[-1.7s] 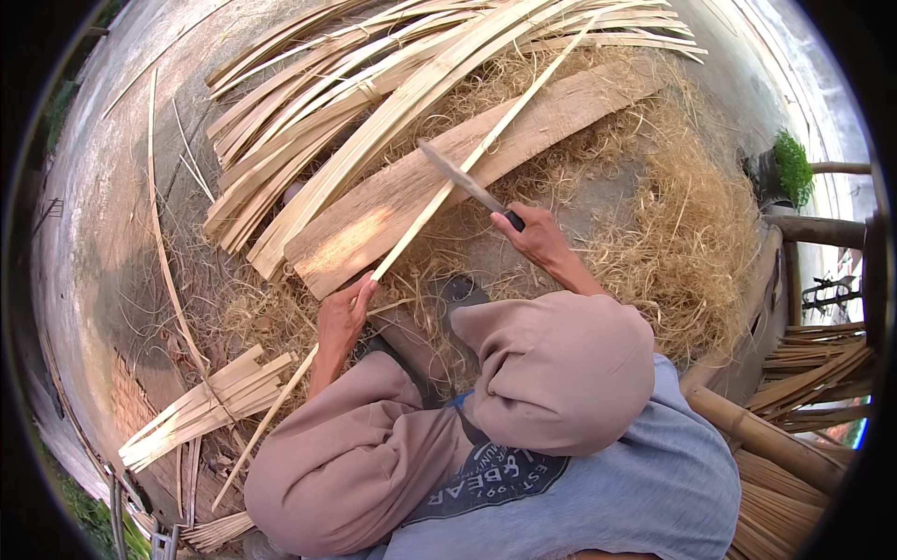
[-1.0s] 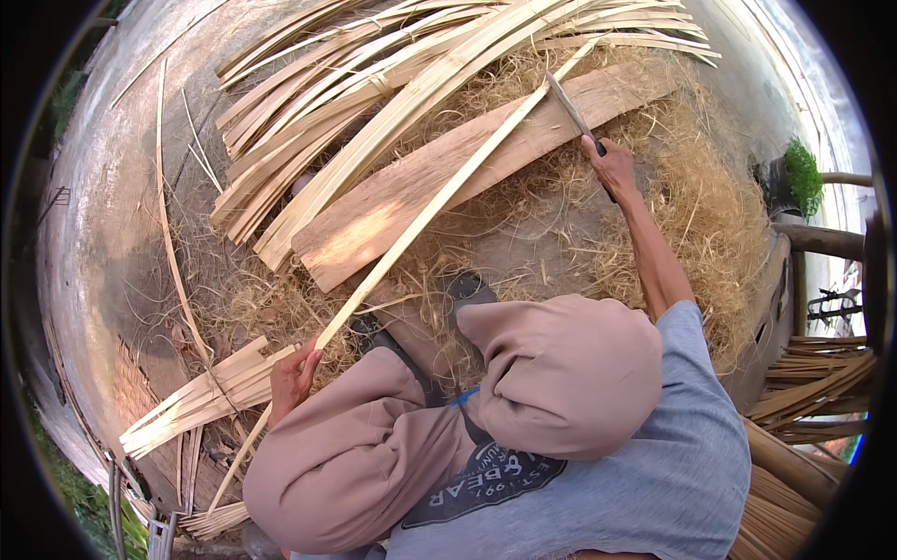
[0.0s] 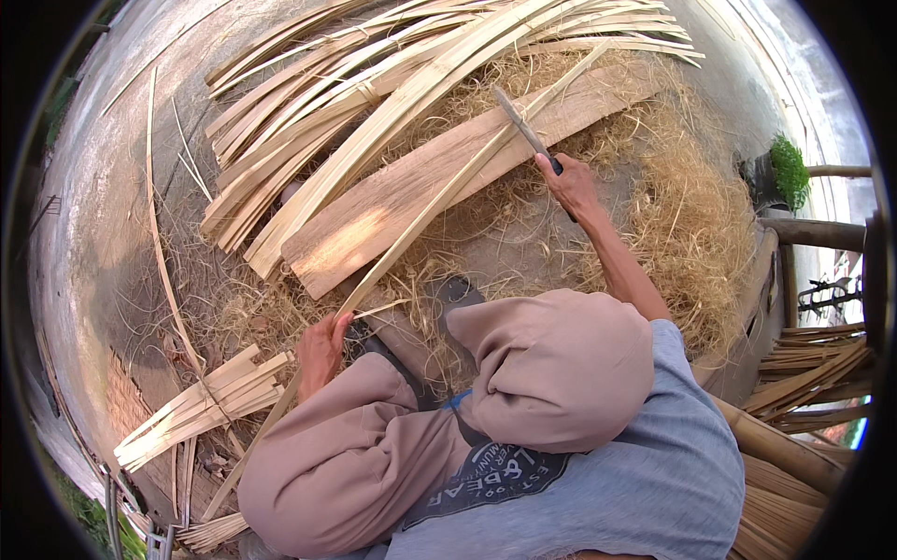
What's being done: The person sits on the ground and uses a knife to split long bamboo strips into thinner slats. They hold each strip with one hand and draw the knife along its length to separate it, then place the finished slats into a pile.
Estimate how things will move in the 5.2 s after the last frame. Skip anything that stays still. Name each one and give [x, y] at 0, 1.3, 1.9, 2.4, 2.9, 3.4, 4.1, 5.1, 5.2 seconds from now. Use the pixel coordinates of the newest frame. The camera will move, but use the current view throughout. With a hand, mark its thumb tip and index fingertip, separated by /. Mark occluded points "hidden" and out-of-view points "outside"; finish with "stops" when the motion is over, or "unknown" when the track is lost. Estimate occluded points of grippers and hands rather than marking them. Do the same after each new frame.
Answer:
knife with black handle: [530, 136] [409, 288] [405, 282] [546, 145] [455, 223] [485, 163] [467, 186] [431, 254] [495, 178]
pale bamboo strip: [378, 272] [379, 270] [383, 268] [387, 266] [382, 261] [375, 271] [367, 278] [361, 291] [353, 300]
left hand: [347, 316]/[337, 330] [355, 306]/[346, 314] [359, 307]/[347, 287] [368, 305]/[355, 282] [360, 297]/[350, 280] [334, 336]/[324, 320] [343, 319]/[333, 319] [349, 293]/[347, 331] [332, 308]/[332, 348]
right hand: [534, 165]/[552, 180] [448, 292]/[471, 284] [446, 288]/[463, 281] [553, 162]/[564, 188] [488, 236]/[511, 236] [514, 181]/[538, 193] [491, 213]/[512, 220] [470, 254]/[493, 255] [502, 214]/[520, 224]

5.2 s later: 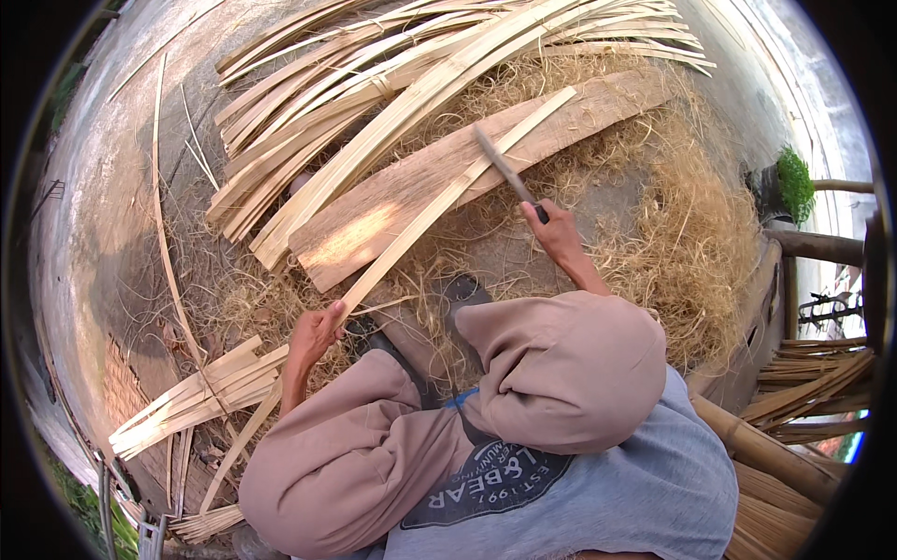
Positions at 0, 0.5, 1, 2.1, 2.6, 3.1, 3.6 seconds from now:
knife with black handle: [510, 175] [525, 163] [540, 156] [430, 280] [522, 146] [548, 144] [512, 154]
pale bamboo strip: [360, 291] [353, 292] [351, 294] [379, 279] [367, 284] [359, 302] [365, 286]
left hand: [339, 299]/[336, 340] [314, 325]/[312, 360] [307, 336]/[304, 370] [372, 290]/[369, 274] [352, 308]/[351, 294] [331, 344]/[328, 338] [358, 306]/[344, 320]
right hand: [516, 212]/[532, 222] [552, 170]/[568, 191] [544, 181]/[556, 203] [472, 282]/[490, 274] [534, 178]/[553, 194] [553, 162]/[568, 182] [518, 191]/[536, 207]

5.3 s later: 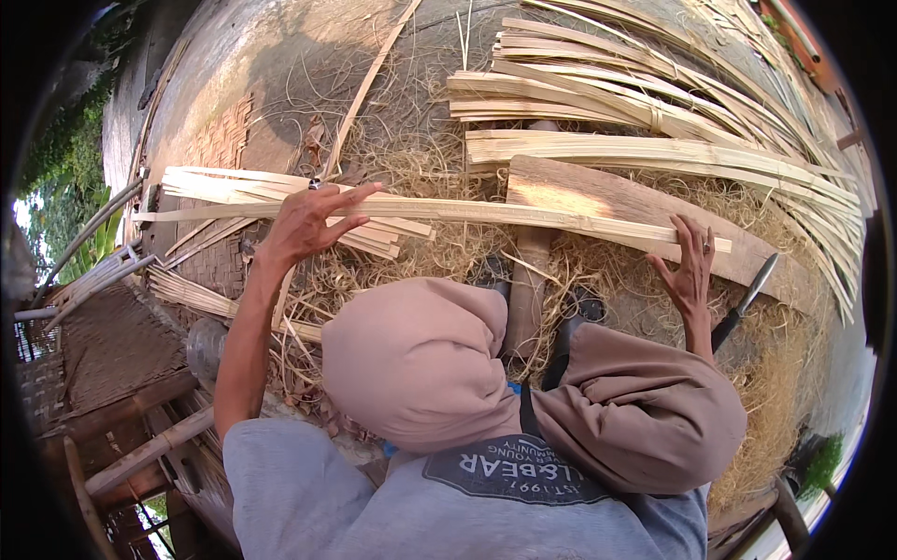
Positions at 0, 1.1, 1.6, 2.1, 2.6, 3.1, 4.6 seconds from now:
knife with black handle: [744, 302] [744, 302] [744, 302] [748, 312] [743, 306] [756, 308] [683, 253]
pale bamboo strip: [421, 209] [344, 210] [309, 206] [309, 206] hidden hidden hidden
long pale bamboo strip: hidden hidden hidden hidden [692, 160] [708, 180] [665, 240]
left hand: [363, 223]/[375, 184] [371, 225]/[381, 223] [325, 208]/[303, 206] [542, 124]/[534, 120] [536, 153]/[521, 139] [550, 173]/[522, 192] [457, 272]/[434, 290]
right hand: [654, 253]/[674, 217] [522, 249]/[524, 253] [574, 234]/[573, 242] [715, 339]/[734, 343] [709, 333]/[724, 338] [728, 326]/[725, 331] [667, 288]/[675, 305]

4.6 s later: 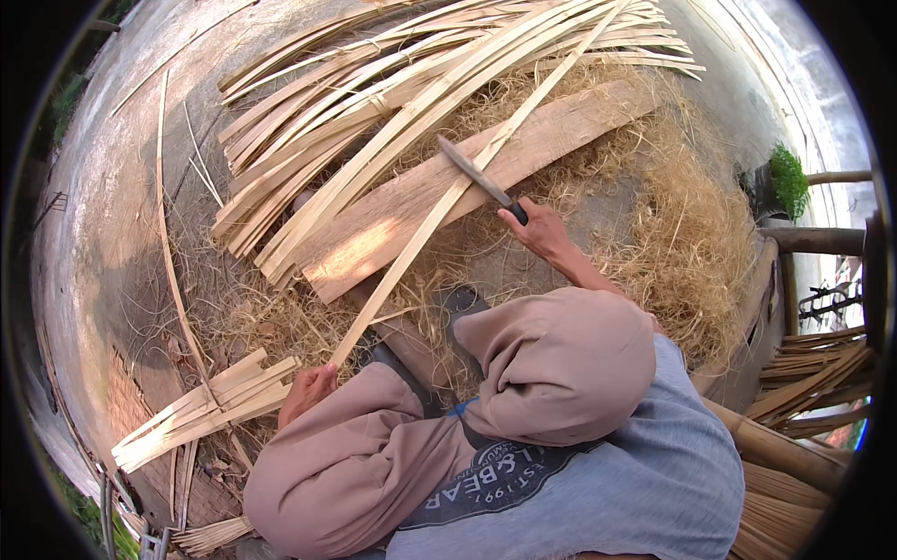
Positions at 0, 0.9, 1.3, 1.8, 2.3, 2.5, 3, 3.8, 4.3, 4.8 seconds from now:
knife with black handle: [484, 181] [544, 165] [548, 155] [561, 142] [642, 119] [577, 136] [427, 272] [526, 151] [540, 150] [501, 169]
long pale bamboo strip: [464, 182] [455, 213] [449, 208] [453, 212] [448, 226] [453, 194] [475, 180] [470, 175] [474, 188] [494, 159]
left hand: [332, 366]/[331, 393] [324, 380]/[325, 405] [325, 385]/[327, 410] [309, 393]/[312, 416] [270, 448]/[272, 469] [327, 333]/[328, 347] [381, 306]/[375, 290] [331, 338]/[333, 321] [293, 395]/[289, 376] [340, 310]/[334, 301]
right hand: [503, 215]/[524, 218] [538, 202]/[555, 210] [549, 197]/[567, 203] [560, 175]/[580, 183] [631, 131]/[634, 152] [579, 164]/[593, 179] [464, 298]/[482, 291] [540, 185]/[559, 191] [556, 180]/[572, 188] [513, 205]/[532, 216]

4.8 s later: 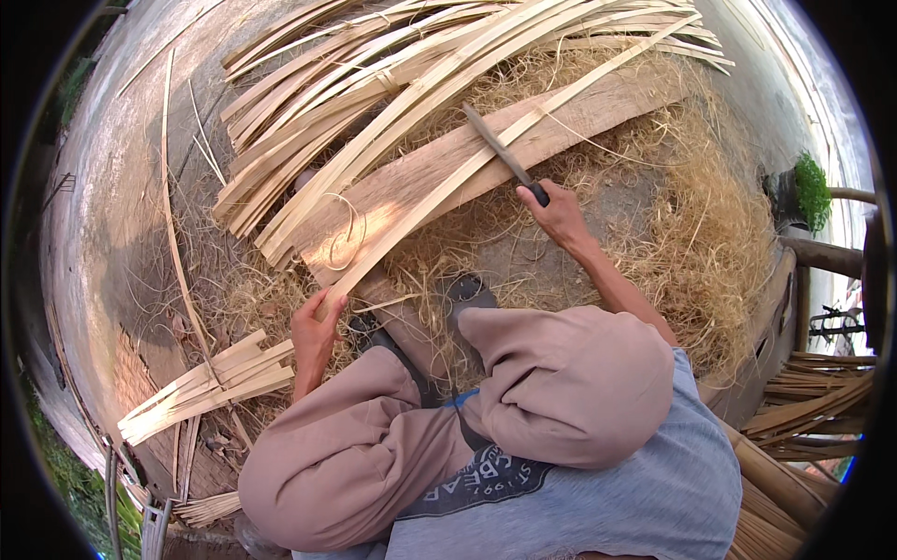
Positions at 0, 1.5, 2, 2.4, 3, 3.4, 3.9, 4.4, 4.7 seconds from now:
knife with black handle: [506, 155] [470, 241] [436, 235] [424, 234] [451, 201] [440, 226] [439, 217] [435, 220] [413, 265]
long pale bamboo strip: [502, 143] [502, 133] [502, 129] [498, 124] [507, 122] stops
left hand: [338, 298]/[333, 289] [329, 219]/[313, 224] [509, 135]/[495, 137] [510, 128]/[504, 136] [522, 124]/[512, 120] [520, 124]/[512, 116] [516, 122]/[510, 113] [519, 127]/[512, 122] [524, 126]/[515, 121]
right hand: [519, 192]/[540, 204] [488, 274]/[490, 269] [464, 274]/[462, 283] [444, 283]/[444, 274] [459, 256]/[459, 251] [465, 271]/[466, 268] [456, 278]/[456, 272] [447, 290]/[450, 274] [449, 280]/[452, 265]

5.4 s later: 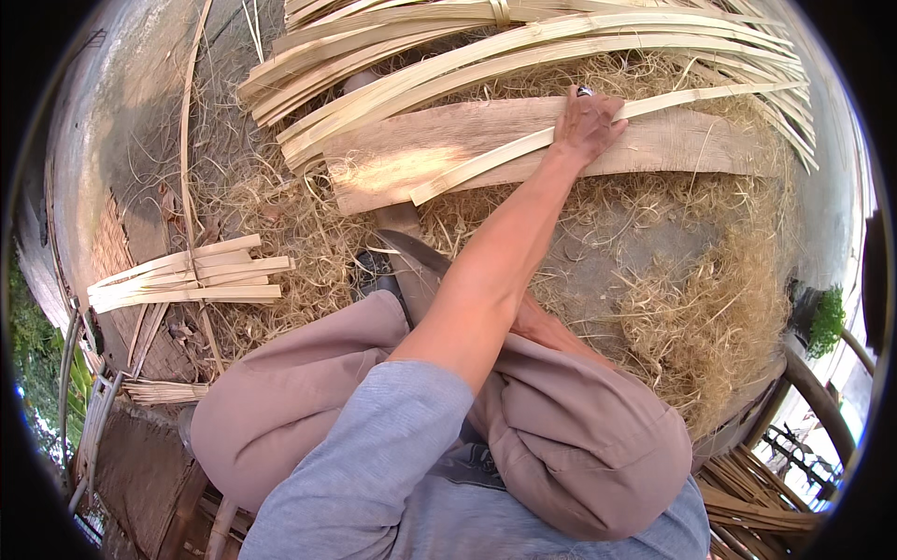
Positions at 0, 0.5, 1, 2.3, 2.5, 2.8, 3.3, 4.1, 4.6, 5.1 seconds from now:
knife with black handle: [425, 256] [452, 218] [480, 196] [447, 210] [457, 207] [517, 152] [403, 265] [444, 216] [631, 243] [558, 165]
long pale bamboo strip: [608, 113] [612, 113] [615, 115] [598, 108] [600, 108] [602, 100] [601, 97] [608, 105] [619, 112] [622, 132]
left hand: [627, 122]/[621, 107] [625, 123]/[622, 107] [624, 124]/[617, 105] [615, 116]/[595, 116] [615, 116]/[596, 111] [617, 108]/[606, 106] [619, 100]/[613, 95] [621, 113]/[616, 110] [491, 111]/[463, 109] [439, 208]/[431, 238]
right hand: [491, 255]/[491, 251] [496, 247]/[496, 245] [494, 245]/[490, 240] [471, 230]/[481, 218] [473, 242]/[478, 235] [505, 227]/[502, 232] [489, 241]/[484, 237] [496, 245]/[497, 255] [616, 236]/[617, 224] [547, 218]/[563, 220]

